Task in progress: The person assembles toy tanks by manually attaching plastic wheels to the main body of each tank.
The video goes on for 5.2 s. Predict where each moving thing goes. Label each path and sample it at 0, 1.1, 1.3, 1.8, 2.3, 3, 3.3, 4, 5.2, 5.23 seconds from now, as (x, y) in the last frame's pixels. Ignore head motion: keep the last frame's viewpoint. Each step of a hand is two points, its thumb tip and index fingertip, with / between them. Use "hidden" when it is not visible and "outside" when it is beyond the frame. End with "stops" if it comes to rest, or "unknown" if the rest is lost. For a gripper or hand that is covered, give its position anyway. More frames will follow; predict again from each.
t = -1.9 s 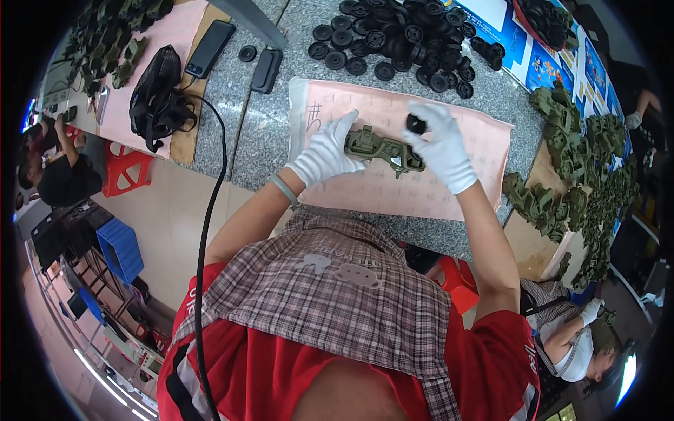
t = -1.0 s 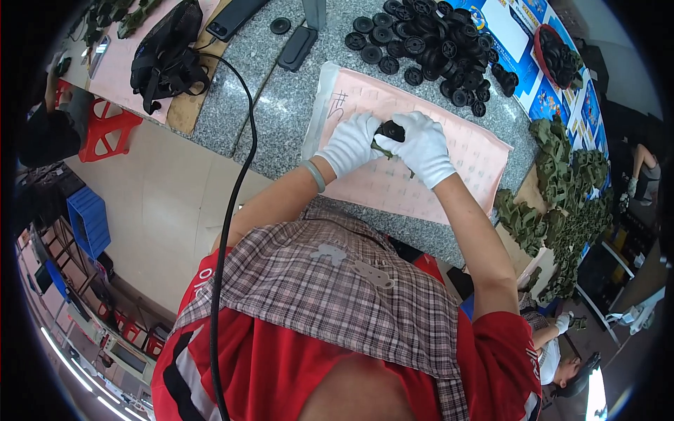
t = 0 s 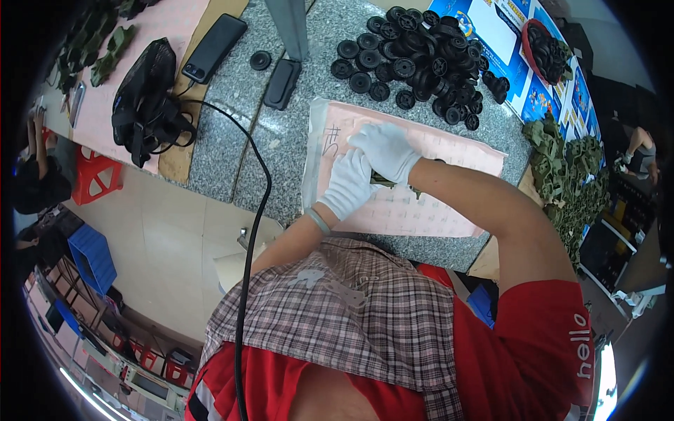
green toy vehicle body: (381, 176) (394, 184) (394, 183) (409, 180) hidden hidden hidden hidden outside outside
green toy vehicle body: hidden hidden hidden hidden (375, 149) (391, 157) (393, 158) (393, 159) (382, 158) (383, 158)
black plastic wheel: hidden hidden hidden hidden (456, 113) (420, 161) (435, 166) (416, 168) hidden hidden
left hand: (378, 177)/(368, 157) (391, 187)/(381, 168) (394, 186)/(381, 167) (388, 183)/(375, 167) (345, 146)/(329, 147) (378, 175)/(377, 149) (379, 172)/(377, 151) (379, 176)/(376, 151) (372, 172)/(374, 147) (372, 171)/(374, 147)
right hand: (363, 143)/(358, 139) (388, 150)/(387, 142) (378, 159)/(374, 150) (418, 111)/(428, 98) (443, 114)/(461, 100) (414, 168)/(420, 146) (423, 173)/(433, 152) (409, 175)/(424, 152) (408, 132)/(420, 119) (409, 132)/(421, 120)

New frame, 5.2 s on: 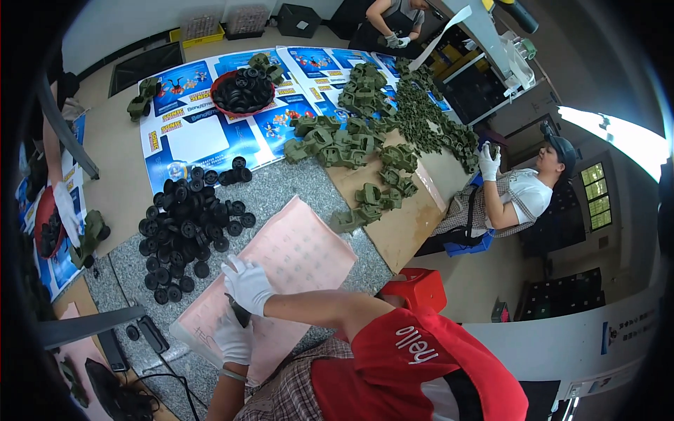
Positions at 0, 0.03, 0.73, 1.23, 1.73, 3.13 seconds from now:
green toy vehicle body: (239, 310) (239, 310) (242, 319) (241, 323) (257, 320) (256, 319)
black plastic wheel: hidden hidden hidden (249, 221) (269, 257) (262, 294)
left hand: (249, 320)/(230, 309) (249, 320)/(230, 309) (250, 318)/(235, 313) (253, 317)/(232, 314) (231, 321)/(229, 292) (256, 317)/(239, 307)
right hand: (227, 283)/(225, 266) (229, 282)/(227, 265) (236, 308)/(226, 306) (251, 226)/(250, 211) (267, 250)/(266, 243) (264, 302)/(260, 284)

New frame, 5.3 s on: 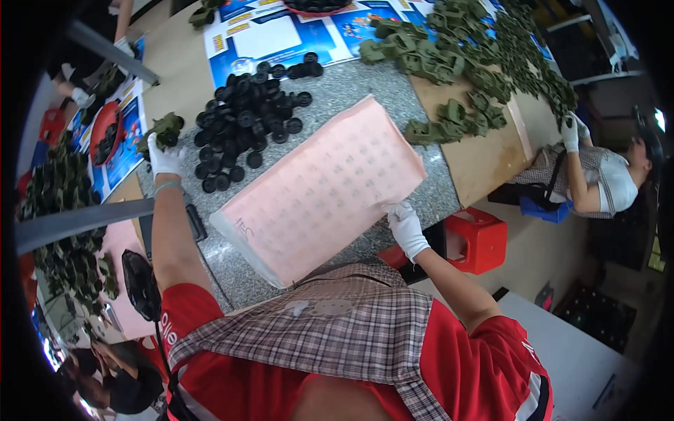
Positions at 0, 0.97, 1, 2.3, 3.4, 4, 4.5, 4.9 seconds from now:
green toy vehicle body: (161, 135) (150, 120) stops
green toy vehicle body: (432, 132) (411, 129) (394, 140) (311, 192) (322, 193) (325, 190) (322, 199) (328, 197)
black plastic wheel: hidden hidden hidden (356, 171) (345, 187) (345, 185) hidden hidden
left hand: (158, 131)/(171, 132) (336, 203)/(330, 185) (338, 202)/(330, 183) (310, 223)/(304, 197) (314, 205)/(308, 185) (321, 209)/(309, 185) (322, 211)/(312, 196) (323, 214)/(313, 204)
right hand: (392, 212)/(387, 209) (408, 126)/(424, 93) (392, 135)/(406, 106) (352, 158)/(352, 155) (349, 199)/(335, 178) (337, 197)/(346, 171) (324, 170)/(315, 158) (352, 166)/(351, 158)

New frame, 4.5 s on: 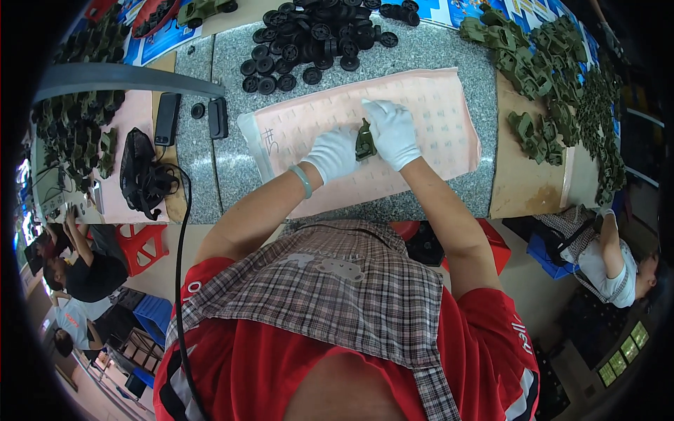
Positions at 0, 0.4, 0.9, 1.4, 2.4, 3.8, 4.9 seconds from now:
green toy vehicle body: (363, 143) (369, 142) (365, 143) (348, 139) (363, 132) (357, 151) (360, 155)
black plastic wheel: (388, 39) (388, 39) (388, 39) (383, 40) (426, 124) (372, 142) hidden
left hand: (357, 155)/(352, 135) (357, 159)/(350, 144) (357, 160)/(352, 145) (363, 147)/(357, 147) (337, 144)/(349, 112) (351, 162)/(343, 144) (348, 155)/(347, 151)
right hand: (378, 114)/(375, 98) (404, 124)/(405, 116) (372, 121)/(365, 108) (383, 47)/(387, 28) (424, 131)/(424, 112) (367, 152)/(378, 134) (368, 121)/(365, 121)

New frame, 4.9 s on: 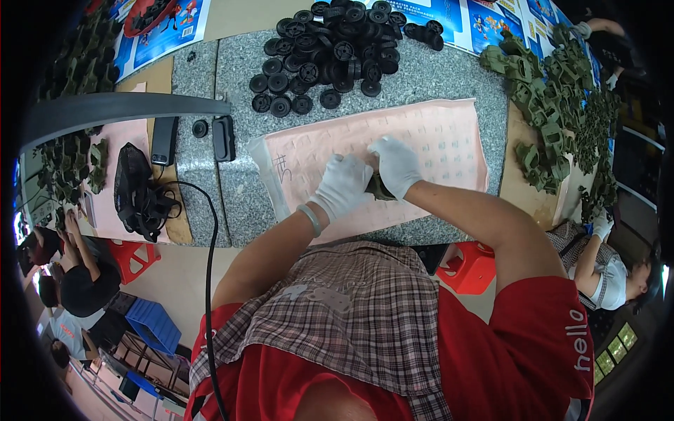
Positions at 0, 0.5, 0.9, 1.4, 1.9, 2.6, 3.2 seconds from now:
green toy vehicle body: (378, 185) (376, 183) (292, 59) (225, 29) stops
green toy vehicle body: (530, 166) (530, 166) (530, 166) (528, 160) (536, 161) (376, 166) (376, 165)
left hand: (362, 181)/(362, 177) (366, 187)/(361, 171) (303, 61)/(287, 64) (246, 39)/(227, 42) (383, 169)/(388, 153) (372, 189)/(365, 156) (364, 183)/(368, 155)
right hand: (385, 148)/(380, 146) (373, 154)/(368, 148) (445, 157)/(443, 144) (515, 175)/(535, 165) (527, 158)/(544, 148) (415, 118)/(426, 105) (426, 121)/(426, 114)

